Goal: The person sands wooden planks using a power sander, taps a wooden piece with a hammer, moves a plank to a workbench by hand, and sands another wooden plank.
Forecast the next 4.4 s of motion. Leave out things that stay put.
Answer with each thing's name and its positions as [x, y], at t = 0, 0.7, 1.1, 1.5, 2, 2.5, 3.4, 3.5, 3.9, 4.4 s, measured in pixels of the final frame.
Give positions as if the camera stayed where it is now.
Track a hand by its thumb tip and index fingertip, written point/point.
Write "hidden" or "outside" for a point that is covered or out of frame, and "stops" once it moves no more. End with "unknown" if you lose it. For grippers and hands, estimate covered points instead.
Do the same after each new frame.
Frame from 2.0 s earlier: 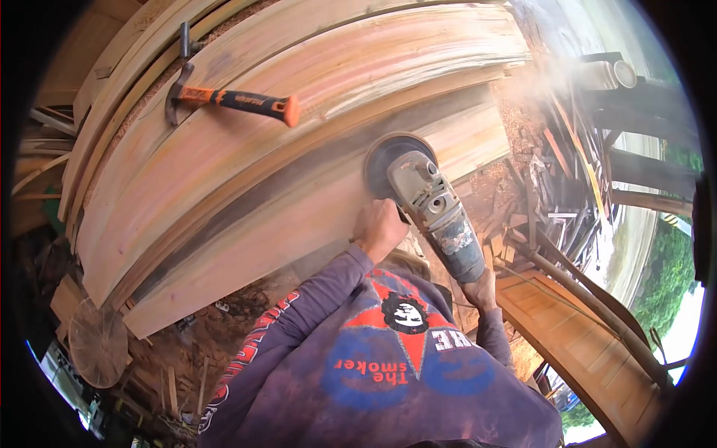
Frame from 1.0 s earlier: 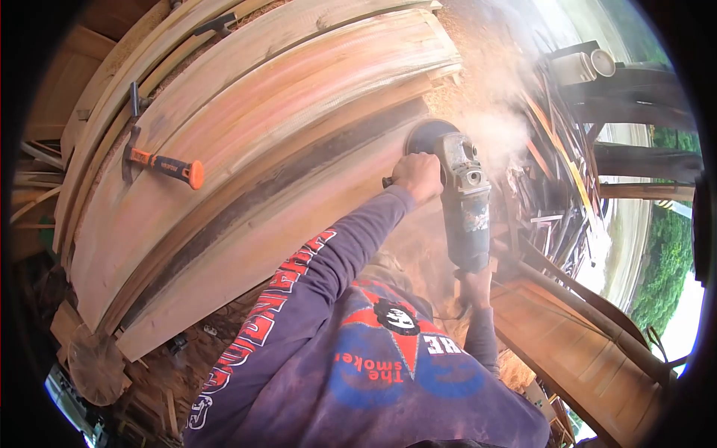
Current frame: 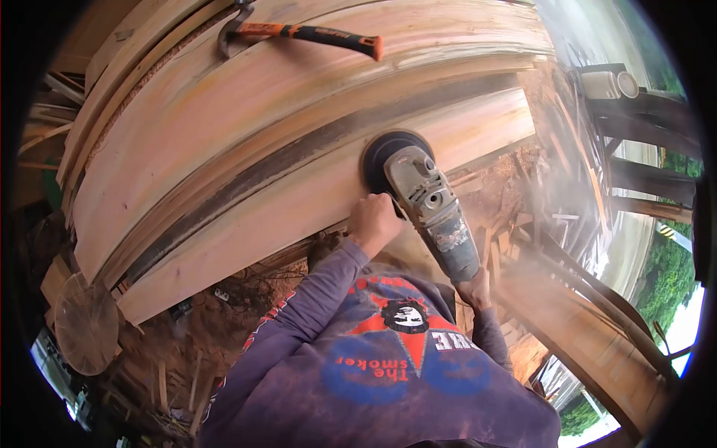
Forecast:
gray disc power sander: [434, 206] [433, 218] [500, 199] [542, 180] [539, 155] [430, 192] [288, 240] [324, 223] [454, 175] [536, 152]
left hand: [394, 219]/[385, 212] [398, 227]/[390, 222] [480, 193]/[472, 186] [526, 164]/[519, 159] [522, 139]/[518, 136] [400, 219]/[390, 217] [271, 266]/[268, 264] [304, 251]/[299, 250] [422, 198]/[412, 198] [516, 150]/[508, 146]
right hand: [453, 272]/[456, 265] [448, 287]/[452, 279] [494, 268]/[495, 263] [528, 244]/[529, 241] [531, 226]/[532, 223] [480, 239]/[482, 224] [364, 251]/[366, 232] [401, 248]/[404, 228] [495, 225]/[498, 214] [541, 222]/[542, 216]

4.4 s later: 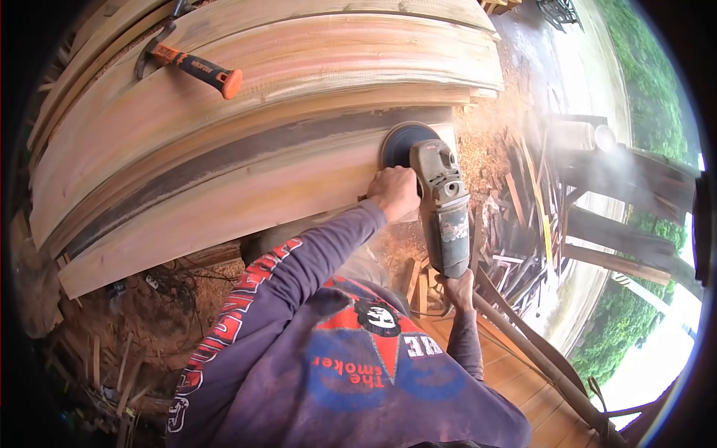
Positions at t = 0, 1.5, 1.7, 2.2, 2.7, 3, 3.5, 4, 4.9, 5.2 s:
gray disc power sander: [445, 199] [145, 260] [122, 272] [149, 267] [186, 240] [137, 248] [83, 275] [86, 290] [176, 283] [144, 281]
left hand: [410, 195]/[403, 190] [140, 292]/[143, 289] [122, 300]/[124, 298] [143, 300]/[145, 299] [165, 267]/[164, 262] [129, 274]/[128, 271] [83, 293]/[85, 291] [86, 300]/[85, 294] [149, 282]/[152, 277] [123, 292]/[124, 286]
right hand: [440, 275]/[445, 268] [199, 285]/[201, 273] [157, 289]/[155, 274] [195, 293]/[196, 276] [248, 290]/[255, 280] [193, 295]/[197, 284] [103, 298]/[103, 286] [102, 305]/[102, 291] [211, 340]/[219, 335] [185, 333]/[193, 328]

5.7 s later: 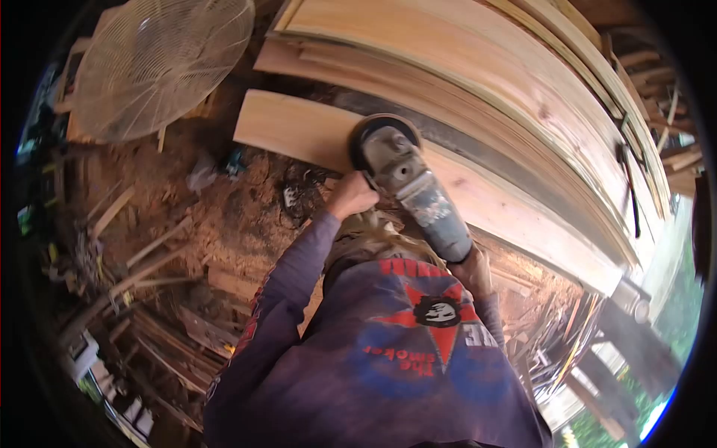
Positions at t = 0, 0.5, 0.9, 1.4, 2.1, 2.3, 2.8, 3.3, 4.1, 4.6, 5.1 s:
gray disc power sander: [412, 188] [387, 182] [407, 196] [407, 223] [428, 72] [449, 50] [423, 37] [400, 18] stops
left hand: [378, 190]/[378, 185] [365, 192]/[362, 191] [379, 213]/[375, 211] [387, 243]/[378, 245] [396, 55]/[390, 52] [424, 34]/[413, 33] outside outside outside [355, 191]/[365, 194] [262, 269]/[262, 262]
right hand: [449, 258]/[458, 243] [430, 262]/[442, 254] [447, 268]/[451, 257] [448, 294]/[451, 284] [455, 198]/[467, 189] [488, 162]/[499, 158] [384, 112]/[408, 120] [338, 107]/[371, 92] [378, 297]/[372, 298] [370, 317]/[369, 314] [370, 332]/[365, 333]

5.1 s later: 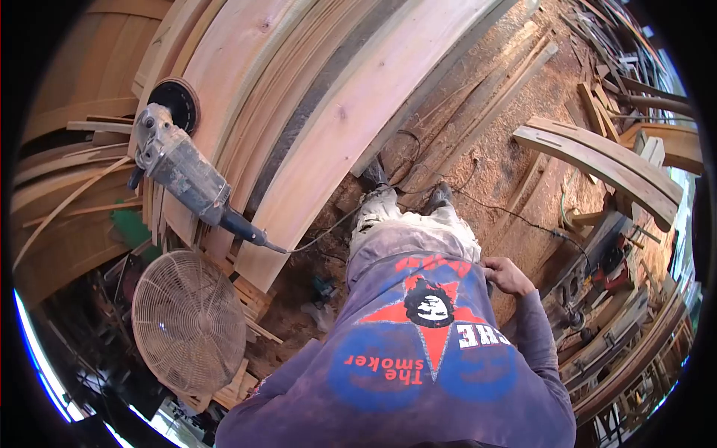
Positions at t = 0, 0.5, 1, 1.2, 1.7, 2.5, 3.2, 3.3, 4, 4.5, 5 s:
long pale wooden plank with small knot: [361, 95] [361, 95] [361, 95] [361, 95] [367, 88] [340, 116] [379, 73] [392, 58] [421, 77] [490, 116] [557, 153]
left hand: [356, 335]/[354, 329] [380, 345]/[379, 337] [389, 338]/[390, 325] [370, 319]/[375, 308] [275, 243]/[242, 251] [244, 258]/[239, 261] [237, 279]/[233, 285] [237, 277]/[236, 284] [222, 218]/[225, 221] [197, 189]/[201, 185] [229, 101]/[230, 99]
right hand: [478, 272]/[479, 275] [490, 284]/[487, 286] [500, 302]/[494, 301] [499, 277]/[497, 275] [381, 95]/[397, 99] [365, 105]/[366, 113] [365, 86]/[371, 90] [374, 80]/[388, 86] [431, 110]/[435, 106] [537, 146]/[506, 128] [579, 194]/[542, 160]

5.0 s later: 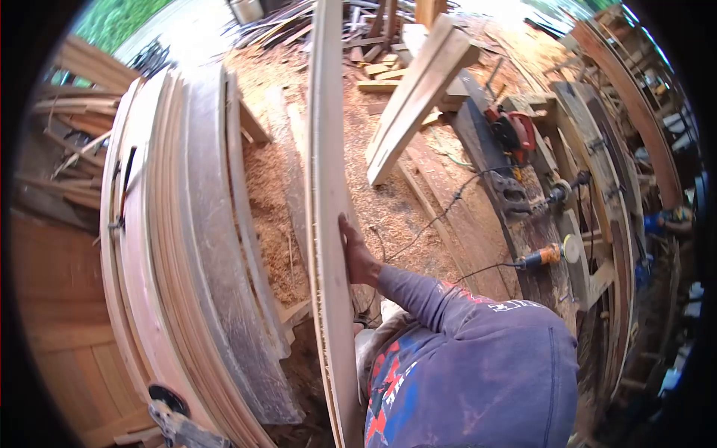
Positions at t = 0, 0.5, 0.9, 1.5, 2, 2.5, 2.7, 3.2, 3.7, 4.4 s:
long pale wooden plank with small knot: [329, 202] [378, 137] [495, 204] [489, 289] [527, 211] [550, 173] [559, 167] [553, 176] [568, 201] [549, 150]
left hand: [162, 388]/[169, 384] [173, 278]/[183, 273] [215, 225]/[225, 222] [194, 159]/[213, 152] outside outside [521, 2]/outside [432, 18]/[416, 17] [350, 106]/[336, 104] [355, 196]/[343, 202]
right hand: [344, 214]/[317, 230] [438, 180]/[405, 180] [563, 234]/[539, 211] [560, 338]/[548, 302] [601, 241]/[595, 228] [600, 183]/[598, 182] [587, 170]/[587, 171] [576, 167]/[575, 167] [603, 239]/[600, 239] [595, 251]/[593, 255]

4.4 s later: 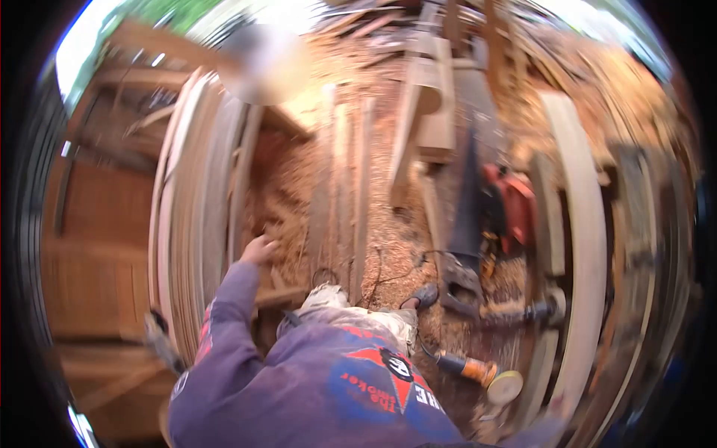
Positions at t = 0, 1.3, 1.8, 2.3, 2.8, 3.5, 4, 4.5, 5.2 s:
gray disc power sander: [160, 339] [160, 339] [160, 339] [160, 339] [158, 342] [176, 360] [233, 384] [232, 367] [225, 366]
orange and black claw hammer: [167, 172] [167, 172] [168, 181] [162, 206] stops
long pinkish wooden plank with red knot: [167, 262] [167, 262] [167, 262] [167, 262] [167, 262] [168, 270] [175, 280] [182, 255] [176, 266]
left hand: [276, 244]/[273, 243] [184, 355]/[186, 355] [182, 329]/[186, 331] [169, 323]/[174, 327] [139, 339]/[133, 343] [153, 372]/[153, 373] [219, 411]/[222, 414] [213, 392]/[215, 394] [201, 384]/[200, 385]
right hand: [569, 389]/[563, 392] [175, 237]/[169, 228] [166, 182]/[166, 175] [160, 201]/[155, 202] [162, 244]/[154, 238] [159, 264]/[157, 258] [162, 269]/[161, 261] [161, 223]/[178, 214] [163, 232]/[170, 234]

